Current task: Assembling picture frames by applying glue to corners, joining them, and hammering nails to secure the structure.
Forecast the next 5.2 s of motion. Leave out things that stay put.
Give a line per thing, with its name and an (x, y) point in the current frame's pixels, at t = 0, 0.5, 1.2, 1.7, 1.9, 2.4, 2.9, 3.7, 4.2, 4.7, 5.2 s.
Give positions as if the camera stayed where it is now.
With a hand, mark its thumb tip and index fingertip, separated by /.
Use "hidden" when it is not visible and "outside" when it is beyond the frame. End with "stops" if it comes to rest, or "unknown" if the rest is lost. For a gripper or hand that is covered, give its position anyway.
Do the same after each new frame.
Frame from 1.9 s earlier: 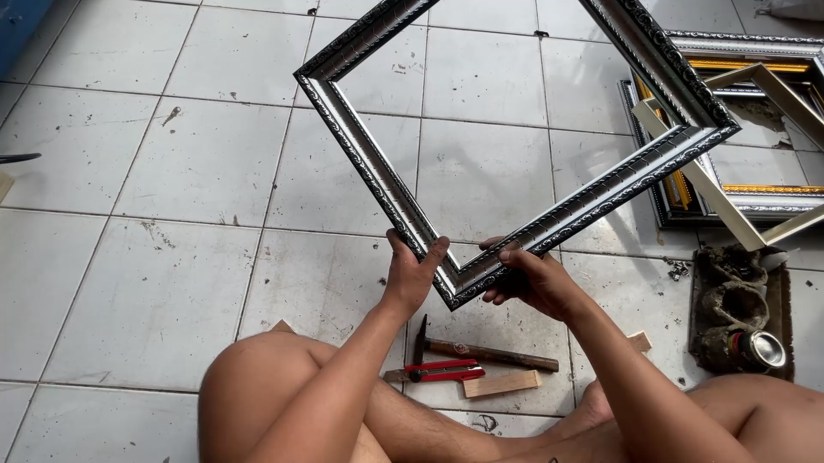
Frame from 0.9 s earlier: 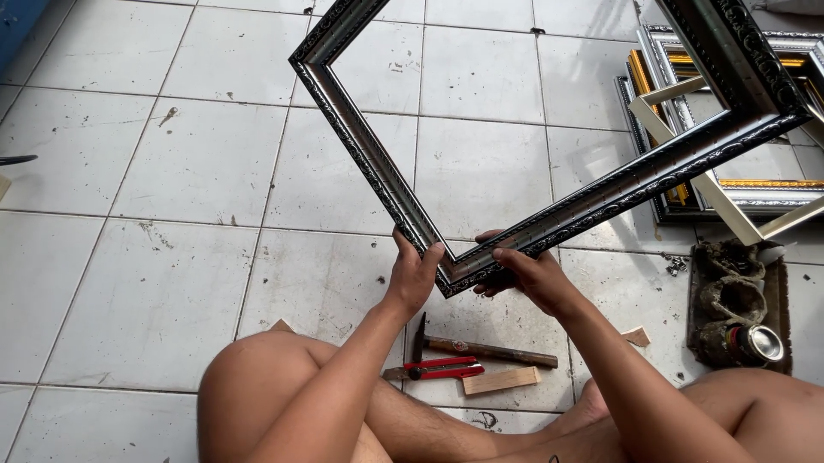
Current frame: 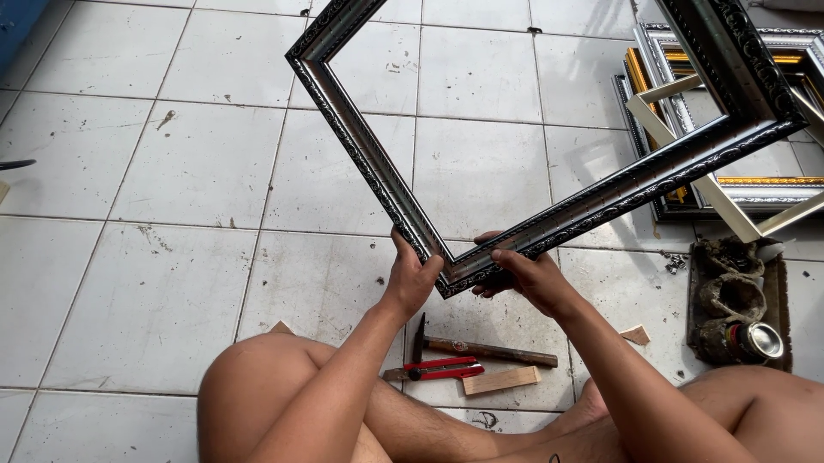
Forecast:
black and silver picture frame with gray back: (525, 86) (575, 76) (394, 95) (347, 108) (342, 119) (356, 137) (360, 140) (359, 143) (359, 144) (360, 144) (359, 152)
small white glue bottle: hidden hidden (525, 273) (527, 264) (515, 248) (484, 257) (485, 254) (495, 262) (497, 264) (504, 268) (559, 253)
left hand: (440, 263)/(411, 225) (428, 231)/(398, 205) (462, 241)/(444, 212) (406, 230)/(389, 209) (396, 233)/(378, 213) stops
right hand: (490, 257)/(477, 240) (507, 245)/(495, 232) (451, 274)/(457, 242) (514, 266)/(534, 267) (496, 245)/(505, 249) (474, 266)/(477, 261) (474, 264)/(477, 257) (484, 272)/(488, 271) (486, 272)/(492, 275) (492, 277)/(497, 277) (549, 259)/(564, 247)

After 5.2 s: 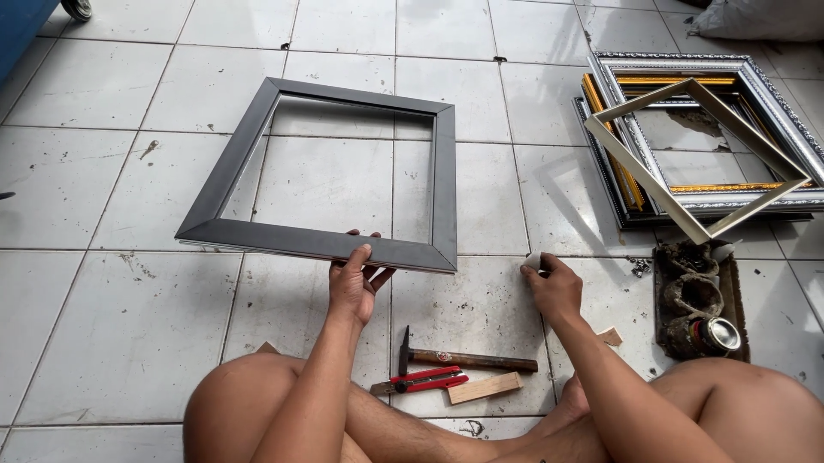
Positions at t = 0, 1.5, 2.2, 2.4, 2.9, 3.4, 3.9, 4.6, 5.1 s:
black and silver picture frame with gray back: (339, 174) (448, 184) (398, 189) (440, 199) (415, 191) (364, 184) (380, 185) (365, 173) (368, 85)
left hand: (371, 249)/(357, 234) (455, 286)/(441, 250) (286, 234)/(335, 228) (308, 230)/(357, 231) (423, 253)/(423, 228) (268, 224)/(311, 232) (398, 249)/(387, 259) (407, 229)/(384, 228) (367, 223)/(391, 209)
right hand: (525, 269)/(538, 257) (492, 237)/(488, 242) (507, 248)/(475, 249) (538, 223)/(517, 215) (482, 234)/(462, 227) (489, 250)/(484, 261) (462, 261)/(465, 267) (429, 294)/(436, 233) (466, 238)/(482, 205)

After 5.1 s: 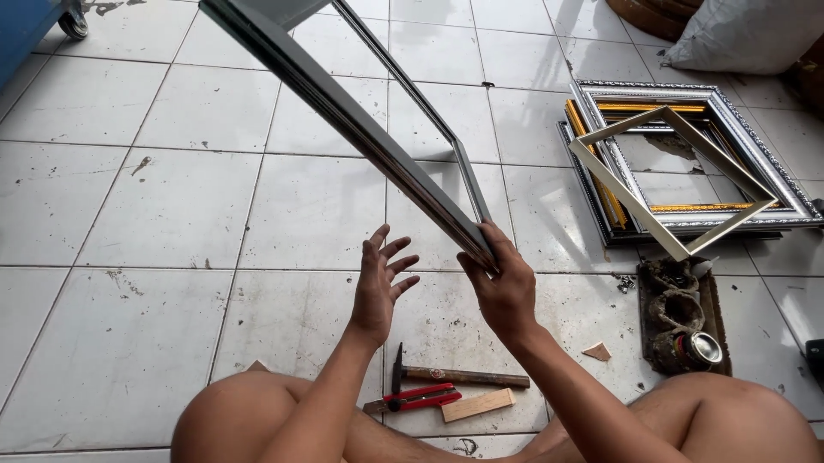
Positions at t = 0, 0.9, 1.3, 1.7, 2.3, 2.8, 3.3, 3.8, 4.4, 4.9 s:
black and silver picture frame with gray back: (367, 109) (431, 97) (423, 109) (494, 92) (589, 98) (374, 115) (341, 157) (349, 170) (348, 177) (348, 180)
small white glue bottle: (522, 285) (522, 285) (522, 285) (522, 285) (522, 285) (522, 285) (531, 282) (459, 280) (448, 289) (447, 289)
left hand: (365, 241)/(387, 228) (402, 255)/(394, 233) (404, 259)/(396, 238) (400, 253)/(368, 239) (461, 288)/(446, 249) (446, 281)/(429, 245) (378, 268)/(351, 239) (375, 270)/(349, 248) stops
right hand: (461, 256)/(476, 224) (477, 253)/(473, 236) (474, 252)/(472, 245) (486, 248)/(498, 228) (511, 245)/(535, 228) (433, 293)/(452, 242) (516, 280)/(523, 273) (446, 295)/(454, 287) (439, 302)/(444, 294) (441, 299)/(443, 294)

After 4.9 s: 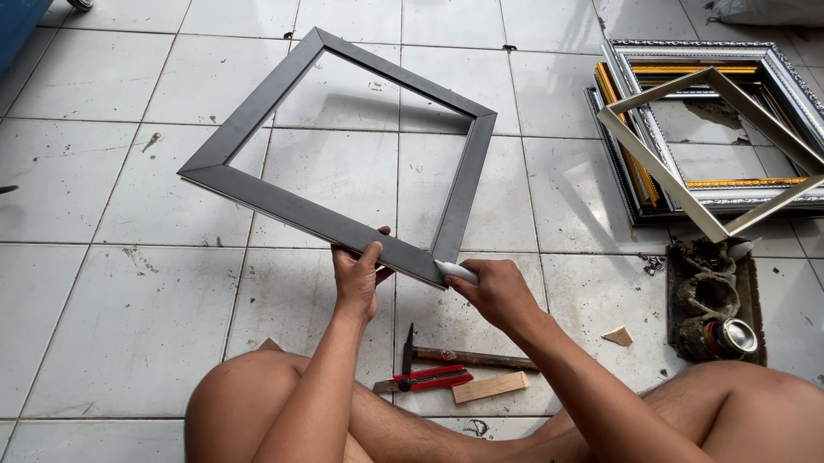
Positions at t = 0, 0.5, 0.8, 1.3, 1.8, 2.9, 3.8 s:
small white glue bottle: (460, 271) (461, 275) (461, 279) (467, 284) (468, 286) (577, 262) (577, 262)
left hand: (384, 247)/(358, 227) (383, 247)/(357, 228) (382, 246)/(356, 227) (382, 246)/(358, 229) (380, 246)/(356, 228) (327, 224)/(318, 223) (329, 228)/(298, 241)
right hand: (453, 281)/(456, 275) (455, 287)/(458, 281) (457, 291)/(461, 289) (458, 295)/(466, 296) (460, 295)/(467, 299) (457, 279)/(461, 249) (482, 275)/(497, 309)

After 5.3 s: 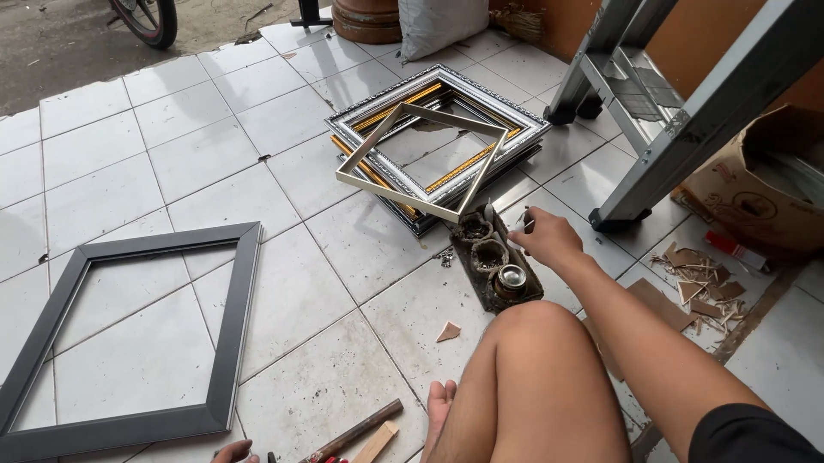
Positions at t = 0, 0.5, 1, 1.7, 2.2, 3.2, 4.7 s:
small dark nail: hidden hidden hidden (396, 290) (378, 296) (202, 404) (214, 403)
right hand: (513, 235)/(529, 220) (481, 227)/(485, 216) (454, 262)/(441, 260) (398, 294)/(396, 287) (383, 299)/(381, 299) (200, 411)/(205, 391) (224, 403)/(215, 390)

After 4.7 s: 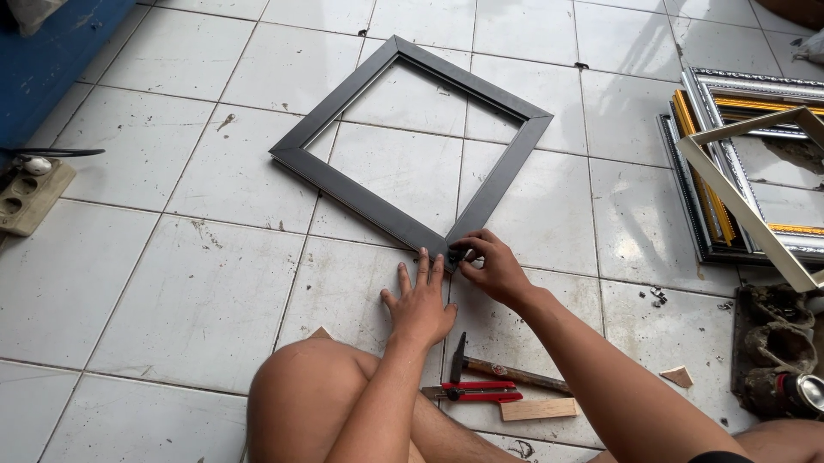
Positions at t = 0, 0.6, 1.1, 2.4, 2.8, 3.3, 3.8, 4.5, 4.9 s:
hammer with wooden handle: (511, 374) (511, 374) (511, 374) (511, 374) (507, 371) (503, 278) (493, 283) (482, 258) (477, 270)
left hand: (453, 309)/(439, 259) (453, 308)/(439, 259) (452, 308)/(438, 259) (450, 306)/(437, 259) (441, 302)/(430, 264) (440, 314)/(449, 272) (439, 314)/(449, 275) (442, 298)/(449, 251) (445, 298)/(449, 250)
right hand: (458, 263)/(455, 247) (454, 260)/(450, 252) (460, 261)/(451, 240) (489, 262)/(493, 253) (527, 392)/(517, 365) (521, 318)/(516, 276) (514, 320)/(498, 276) (501, 299)/(492, 255) (497, 305)/(480, 264)

